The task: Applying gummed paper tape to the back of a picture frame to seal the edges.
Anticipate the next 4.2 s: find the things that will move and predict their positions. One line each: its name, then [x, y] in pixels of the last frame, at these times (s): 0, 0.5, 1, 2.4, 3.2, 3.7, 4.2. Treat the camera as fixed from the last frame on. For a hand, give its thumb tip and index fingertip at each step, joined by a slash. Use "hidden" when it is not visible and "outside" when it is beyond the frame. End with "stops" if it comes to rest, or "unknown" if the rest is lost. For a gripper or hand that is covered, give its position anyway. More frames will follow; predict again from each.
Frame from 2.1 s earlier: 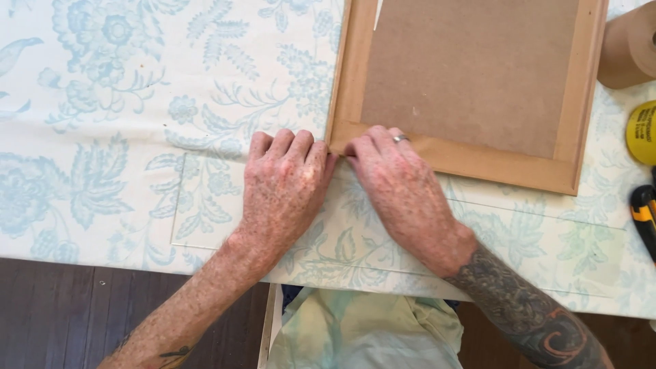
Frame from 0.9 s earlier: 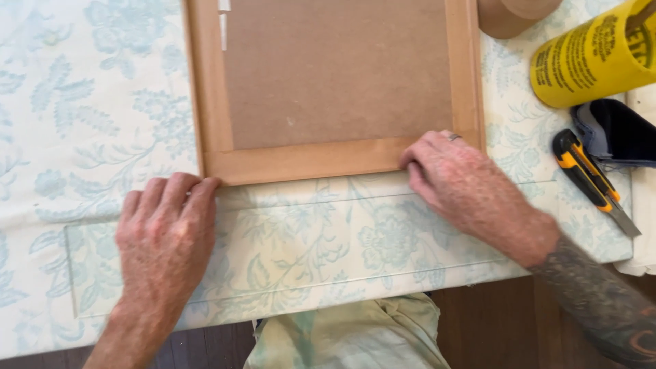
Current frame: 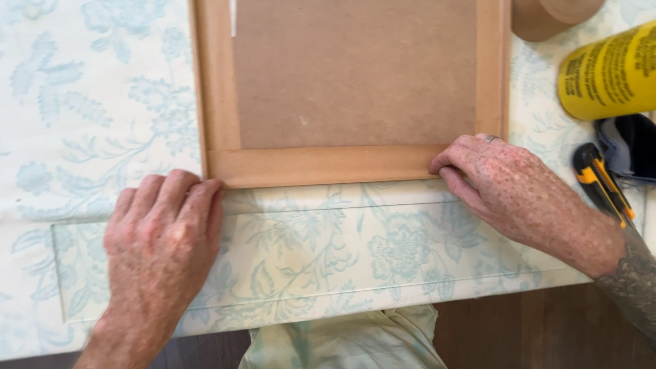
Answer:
left hand: [222, 183]/[215, 182] [192, 194]/[202, 192] [191, 177]/[190, 187] [214, 183]/[211, 189] [205, 183]/[199, 200] [195, 186]/[199, 197] [201, 204]/[205, 175]
right hand: [442, 175]/[437, 173] [296, 181]/[298, 179] [212, 181]/[228, 183] [450, 191]/[451, 175] [369, 185]/[371, 178] [255, 190]/[248, 180] [356, 187]/[357, 176]

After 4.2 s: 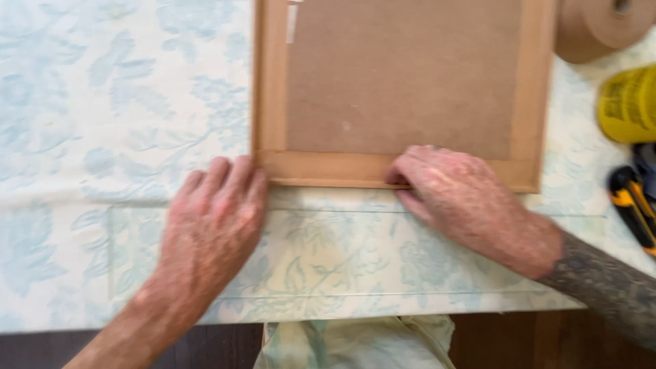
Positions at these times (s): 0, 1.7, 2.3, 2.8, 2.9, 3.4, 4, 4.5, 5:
dark navy and grey cloth: [646, 167] outside [515, 270] [551, 273] [556, 300] [652, 133] [379, 153] [339, 150] [287, 142]
left hand: [248, 199]/[254, 173] [431, 291]/[438, 258] [533, 286]/[542, 270] [559, 309]/[552, 280] [560, 309]/[561, 290] [469, 288]/[466, 248] [380, 236]/[346, 188] [384, 244]/[346, 187] [379, 233]/[345, 187]
right hand: [396, 194]/[398, 184] [651, 242]/outside [539, 260]/[553, 250] [570, 311]/[564, 295] [574, 302]/[638, 251] [610, 153]/[608, 138] [377, 173]/[346, 171] [331, 169]/[302, 166] [272, 155]/[245, 158]

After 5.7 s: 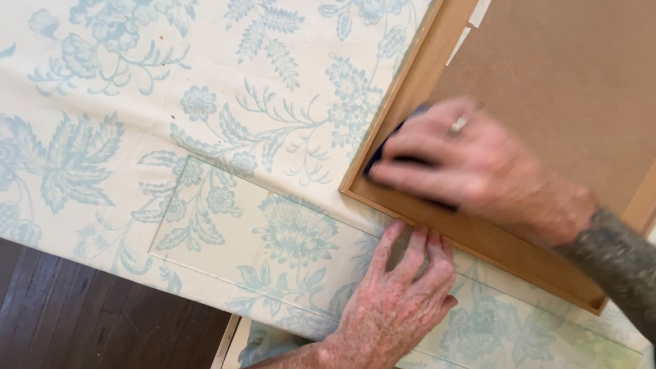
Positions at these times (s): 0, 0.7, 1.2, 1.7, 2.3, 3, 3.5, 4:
dark navy and grey cloth: [408, 161] [428, 129] [392, 173] [398, 155] [435, 132] [560, 251] [615, 279] [649, 252]
left hand: [452, 290]/[445, 239] [453, 294]/[443, 241] [453, 296]/[444, 239] [453, 296]/[441, 243] [456, 302]/[444, 242] [447, 298]/[434, 237] [447, 294]/[430, 239] [442, 296]/[427, 239]
right hand: [403, 164]/[377, 154] [415, 147]/[387, 138] [387, 190]/[362, 175] [391, 167]/[364, 159] [423, 145]/[393, 132] [550, 264]/[515, 260] [612, 308]/[595, 296] [655, 290]/[624, 262]

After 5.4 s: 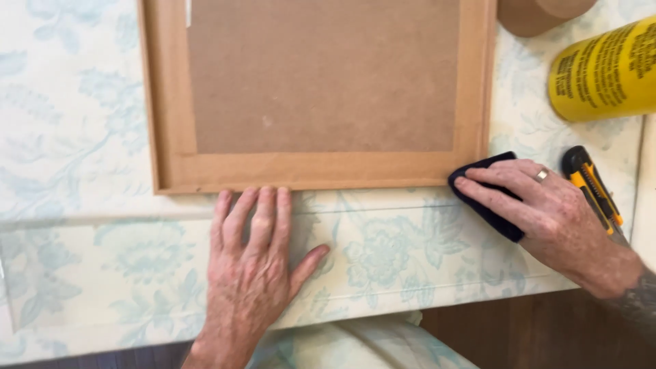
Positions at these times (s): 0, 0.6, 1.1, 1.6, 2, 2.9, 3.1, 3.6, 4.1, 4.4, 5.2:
dark navy and grey cloth: [490, 195] [382, 202] [309, 200] [298, 197] [277, 202] [223, 166] [195, 168] [202, 140] [201, 168] [243, 149] [303, 162]
left hand: [329, 246]/[282, 190] [330, 257]/[282, 190] [309, 276]/[263, 217] [136, 193]/[138, 130] [142, 194]/[140, 130] [131, 194]/[139, 153] [163, 214]/[154, 187] [122, 224]/[123, 194] [122, 227]/[126, 196] [122, 228]/[128, 198] [141, 232]/[151, 202]
right hand: [500, 182]/[459, 177] [376, 205]/[344, 187] [305, 201]/[278, 187] [297, 202]/[258, 188] [270, 205]/[233, 196] [220, 180]/[183, 174] [185, 177]/[152, 177] [195, 150]/[158, 148] [180, 167]/[151, 163] [246, 140]/[188, 145] [307, 188]/[265, 185]

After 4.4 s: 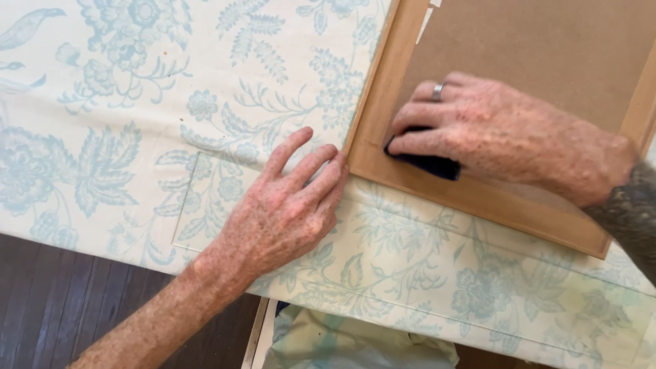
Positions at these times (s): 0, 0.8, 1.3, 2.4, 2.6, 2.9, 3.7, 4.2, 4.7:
dark navy and grey cloth: [422, 154] [467, 183] [611, 237] [653, 239] [633, 237] [654, 233] [655, 276] outside outside
left hand: [332, 186]/[343, 163] [340, 196]/[352, 173] [315, 186]/[347, 178] [534, 285]/[529, 233] [531, 285]/[527, 234] [529, 289]/[527, 237] [525, 284]/[538, 236] [520, 297]/[526, 234] outside
right hand: [430, 148]/[384, 136] [465, 207]/[435, 192] [617, 247]/[584, 238] [618, 243]/[617, 243] [613, 248]/[593, 239] outside/[628, 216] [655, 250]/[643, 232] outside outside

